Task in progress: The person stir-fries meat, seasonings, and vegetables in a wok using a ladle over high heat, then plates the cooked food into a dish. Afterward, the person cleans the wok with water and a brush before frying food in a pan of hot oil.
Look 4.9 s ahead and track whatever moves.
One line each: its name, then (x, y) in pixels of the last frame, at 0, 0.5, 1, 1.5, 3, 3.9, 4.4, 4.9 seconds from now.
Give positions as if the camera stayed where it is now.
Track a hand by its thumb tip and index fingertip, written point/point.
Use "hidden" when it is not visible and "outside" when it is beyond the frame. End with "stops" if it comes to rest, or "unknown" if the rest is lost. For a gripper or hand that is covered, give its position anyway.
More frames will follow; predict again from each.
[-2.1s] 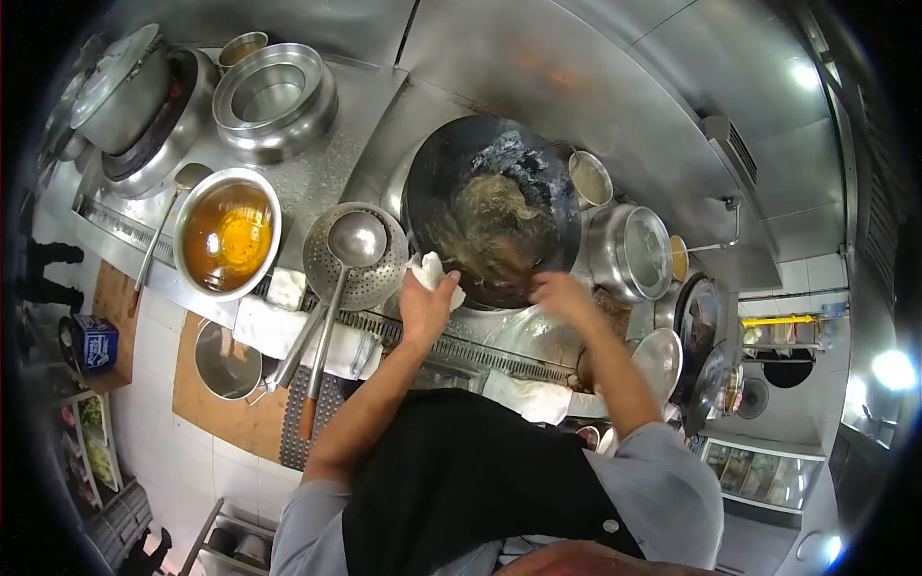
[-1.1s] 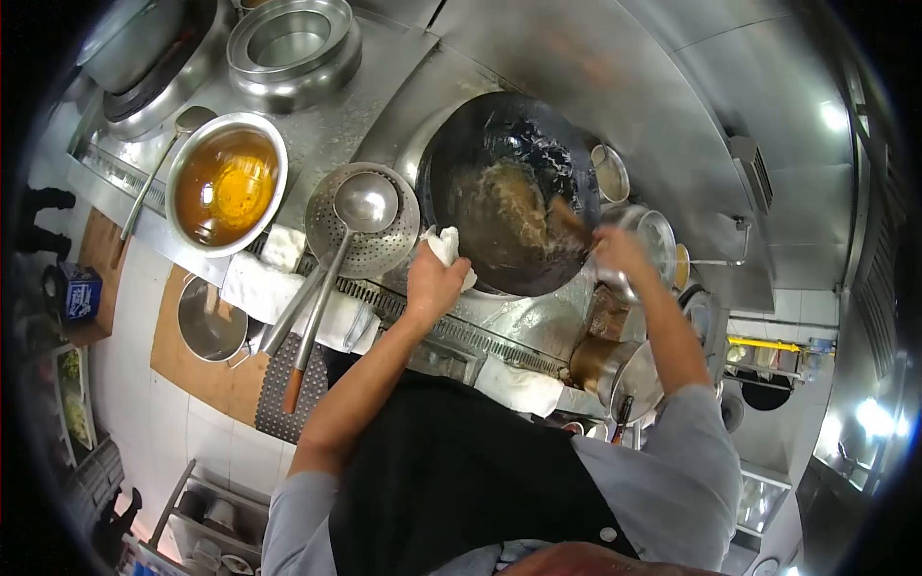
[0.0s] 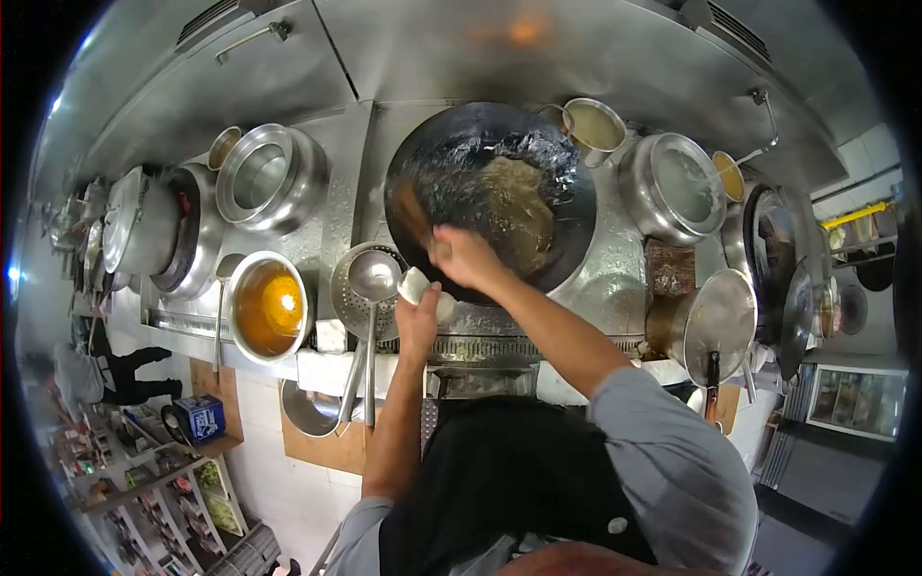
black wok: (491, 202) (496, 202) (498, 207) (468, 218) (487, 231) (523, 227) stops
small white cloth: (419, 289) (428, 294) (424, 280) (372, 283) (393, 301) (460, 389) (654, 356) (677, 292)
bamboo wok brush: (416, 219) (442, 159) (644, 198) (604, 393) (618, 302) (583, 349) stops
mesh strainer with wooden handle: (719, 327) (719, 327) (719, 327) (719, 327) (719, 327) (762, 291) (748, 255) (734, 401)
steel pot: (668, 325) (668, 325) (668, 325) (668, 325) (668, 325) (668, 325) (668, 325) (681, 308)
left hand: (438, 288)/(434, 284) (444, 294)/(437, 285) (441, 276)/(440, 277) (385, 282)/(388, 281) (409, 304)/(403, 293) (474, 389)/(475, 375) (674, 339)/(659, 344) (681, 303)/(673, 298)
right hand: (436, 250)/(440, 232) (464, 195)/(462, 189) (657, 243)/(667, 222) (595, 431)/(613, 415) (629, 330)/(635, 316) (724, 419)/(727, 406) (753, 398)/(771, 381) (701, 489)/(699, 486)

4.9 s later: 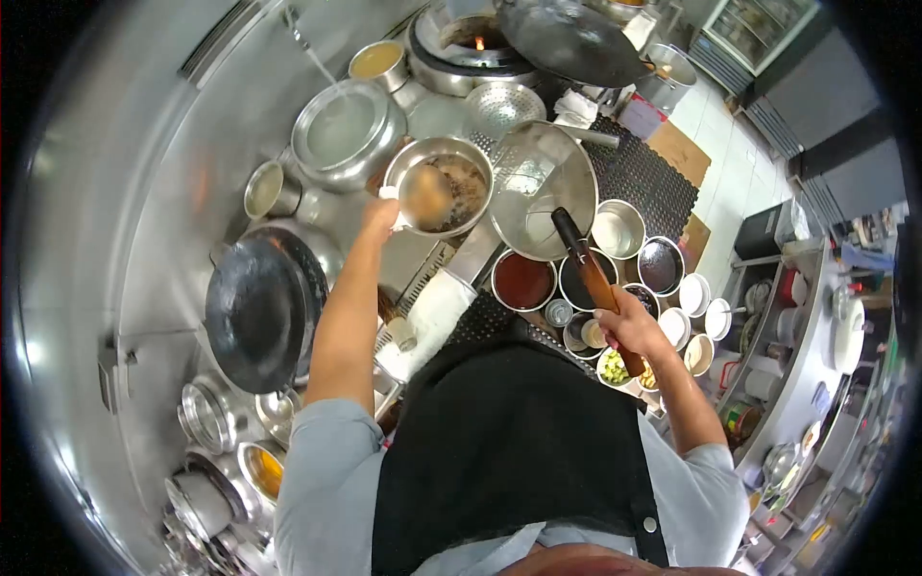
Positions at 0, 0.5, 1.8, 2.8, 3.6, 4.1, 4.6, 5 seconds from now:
small white cloth: (390, 202) (285, 215) (162, 339) (162, 338) (190, 305) (405, 225) (353, 425) (277, 388)
mesh strainer with wooden handle: (543, 190) (460, 164) (230, 344) (256, 316) (306, 150) (487, 81) (430, 170) (417, 194)
steel pot: (438, 187) (338, 190) (193, 353) (195, 348) (246, 281) (433, 190) (431, 225) (431, 225)
left hand: (401, 203)/(399, 205) (296, 212)/(295, 215) (163, 350)/(160, 344) (164, 346)/(159, 341) (199, 310)/(196, 311) (408, 209)/(412, 216) (330, 419)/(350, 413) (265, 382)/(273, 376)
right hand: (599, 310)/(602, 304) (554, 315)/(554, 300) (273, 400)/(279, 393) (308, 367)/(315, 360) (420, 256)/(415, 240) (562, 229)/(562, 227) (487, 283)/(489, 286) (439, 343)/(435, 309)

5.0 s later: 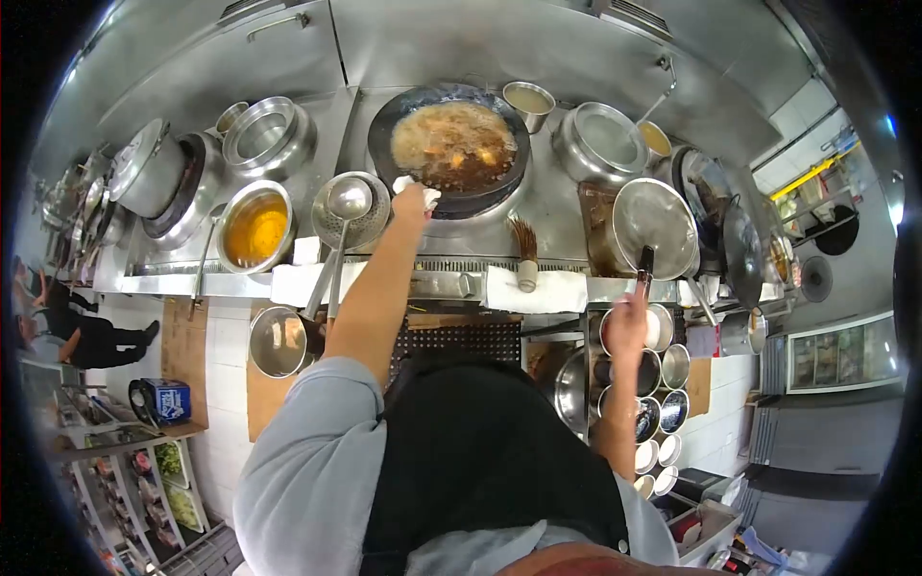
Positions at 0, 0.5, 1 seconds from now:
small white cloth: (415, 190) (405, 321) hidden
left hand: (417, 175)/(424, 181) (410, 322)/(413, 322) (387, 528)/(381, 528)
right hand: (617, 302)/(636, 283) (519, 388)/(523, 374) (465, 404)/(463, 398)

